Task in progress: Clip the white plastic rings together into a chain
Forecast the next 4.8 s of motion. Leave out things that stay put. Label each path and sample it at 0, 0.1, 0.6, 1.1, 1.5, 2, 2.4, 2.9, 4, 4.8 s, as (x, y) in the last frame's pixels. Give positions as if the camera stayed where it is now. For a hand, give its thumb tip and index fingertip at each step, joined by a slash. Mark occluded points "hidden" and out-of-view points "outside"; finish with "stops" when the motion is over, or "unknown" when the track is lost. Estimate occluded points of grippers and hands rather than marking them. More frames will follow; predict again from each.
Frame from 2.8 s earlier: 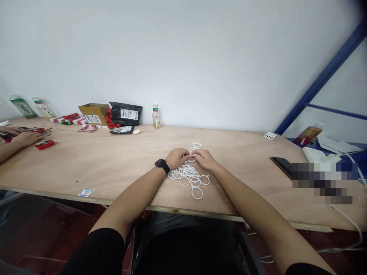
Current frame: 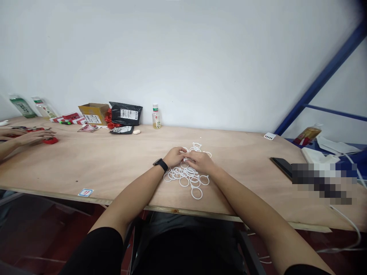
left hand: (187, 156)/(188, 153) (187, 155)/(188, 153) (186, 155)/(186, 154) (185, 157)/(185, 157) (184, 156)/(185, 156) (188, 157)/(188, 156) (187, 156)/(189, 151) (189, 162)/(189, 163) (187, 152)/(190, 151) (189, 154)/(192, 152)
right hand: (187, 161)/(182, 157) (187, 160)/(182, 156) (189, 160)/(186, 153) (200, 152)/(194, 151) (193, 153)/(190, 150) (194, 155)/(190, 154) (198, 151)/(191, 145) (198, 151)/(192, 148) (192, 155)/(190, 155) (192, 154)/(191, 154)

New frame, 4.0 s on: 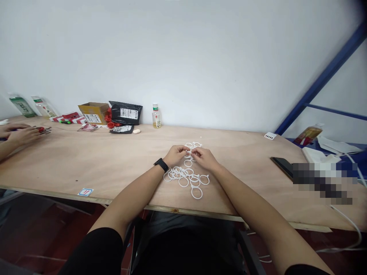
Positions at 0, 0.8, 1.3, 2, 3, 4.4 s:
left hand: (187, 152)/(190, 151) (189, 153)/(192, 151) (178, 149)/(184, 149) (189, 156)/(191, 156) (191, 157)/(191, 157) (188, 157)/(189, 158)
right hand: (192, 154)/(190, 154) (193, 154)/(191, 154) (189, 162)/(188, 157) (192, 155)/(189, 153) (196, 155)/(190, 155) (192, 156)/(188, 156)

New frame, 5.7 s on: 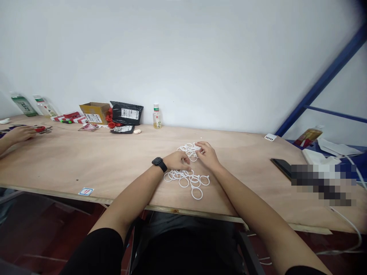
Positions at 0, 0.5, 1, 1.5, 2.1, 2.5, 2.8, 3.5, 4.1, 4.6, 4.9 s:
left hand: (191, 169)/(189, 164) (188, 155)/(185, 160) (187, 148)/(189, 151) (191, 153)/(192, 151) (190, 152)/(191, 151) (185, 153)/(188, 154) (186, 155)/(190, 147) (188, 156)/(188, 155) (185, 154)/(190, 153) (193, 158)/(195, 156) (202, 188)/(206, 172)
right hand: (198, 150)/(194, 144) (195, 152)/(191, 148) (191, 154)/(189, 154) (193, 152)/(191, 152) (193, 153)/(190, 153) (189, 157)/(188, 157) (192, 152)/(193, 152) (189, 156)/(190, 157) (190, 156)/(191, 157) (195, 151)/(196, 147) (197, 150)/(196, 147)

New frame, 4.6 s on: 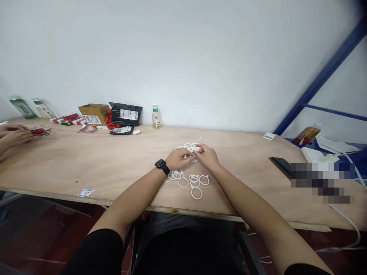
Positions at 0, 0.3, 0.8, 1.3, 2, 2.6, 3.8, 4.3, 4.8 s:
white plastic ring: (204, 180) (204, 180) (197, 173) (195, 170) hidden hidden hidden hidden hidden
left hand: (192, 158)/(194, 156) (202, 188)/(206, 172) (194, 176)/(194, 174) (195, 175)/(194, 171) (189, 151)/(190, 154) (193, 155)/(190, 159) (192, 154)/(189, 146) (195, 159)/(193, 151) (186, 170)/(187, 166)
right hand: (195, 151)/(195, 147) (196, 150)/(195, 147) (196, 150)/(195, 150) (194, 152)/(192, 152) (194, 152)/(191, 151) (198, 154)/(194, 155) (192, 154)/(189, 152) (195, 157)/(190, 156) (198, 151)/(195, 145)

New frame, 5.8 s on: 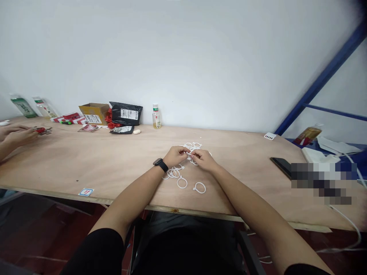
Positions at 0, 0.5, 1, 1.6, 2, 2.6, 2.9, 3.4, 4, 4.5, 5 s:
white plastic ring: (200, 187) (200, 187) (200, 187) (193, 163) (188, 152) hidden hidden hidden hidden hidden hidden
left hand: (186, 155)/(191, 153) (186, 154)/(190, 154) (193, 159)/(196, 154) (191, 160)/(192, 161) (188, 151)/(187, 150) (189, 151)/(190, 152) (189, 152)/(189, 153) (192, 158)/(190, 159) (180, 160)/(181, 162) (188, 156)/(187, 156) (186, 157)/(185, 159)
right hand: (191, 155)/(190, 158) (190, 156)/(189, 159) (194, 151)/(194, 148) (195, 150)/(194, 149) (192, 152)/(188, 149) (191, 152)/(189, 148) (193, 153)/(188, 152) (196, 154)/(190, 156) (194, 153)/(189, 150) (192, 156)/(187, 154) (194, 157)/(186, 156)

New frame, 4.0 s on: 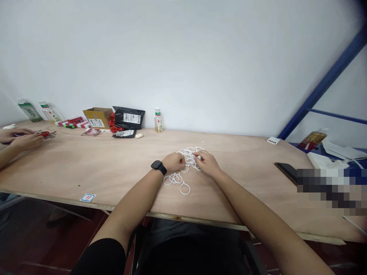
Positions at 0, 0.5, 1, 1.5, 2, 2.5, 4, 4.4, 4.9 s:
white plastic ring: (185, 189) (185, 189) (185, 189) (185, 189) (183, 185) (188, 175) hidden hidden hidden
white plastic ring: hidden (178, 178) (178, 178) (178, 178) (179, 174) (184, 174) stops
left hand: (182, 165)/(183, 167) (190, 160)/(189, 161) (189, 162)/(188, 163) (187, 156)/(186, 154) (187, 159)/(187, 160) (189, 158)/(185, 166) (193, 162)/(191, 165) (190, 156)/(191, 152) (190, 159)/(190, 143)
right hand: (196, 158)/(192, 154) (195, 160)/(189, 159) (196, 162)/(189, 160) (198, 157)/(192, 152) (182, 183)/(184, 181) (188, 171)/(184, 172) (197, 160)/(193, 160) (201, 154)/(196, 150) (193, 159)/(188, 156)

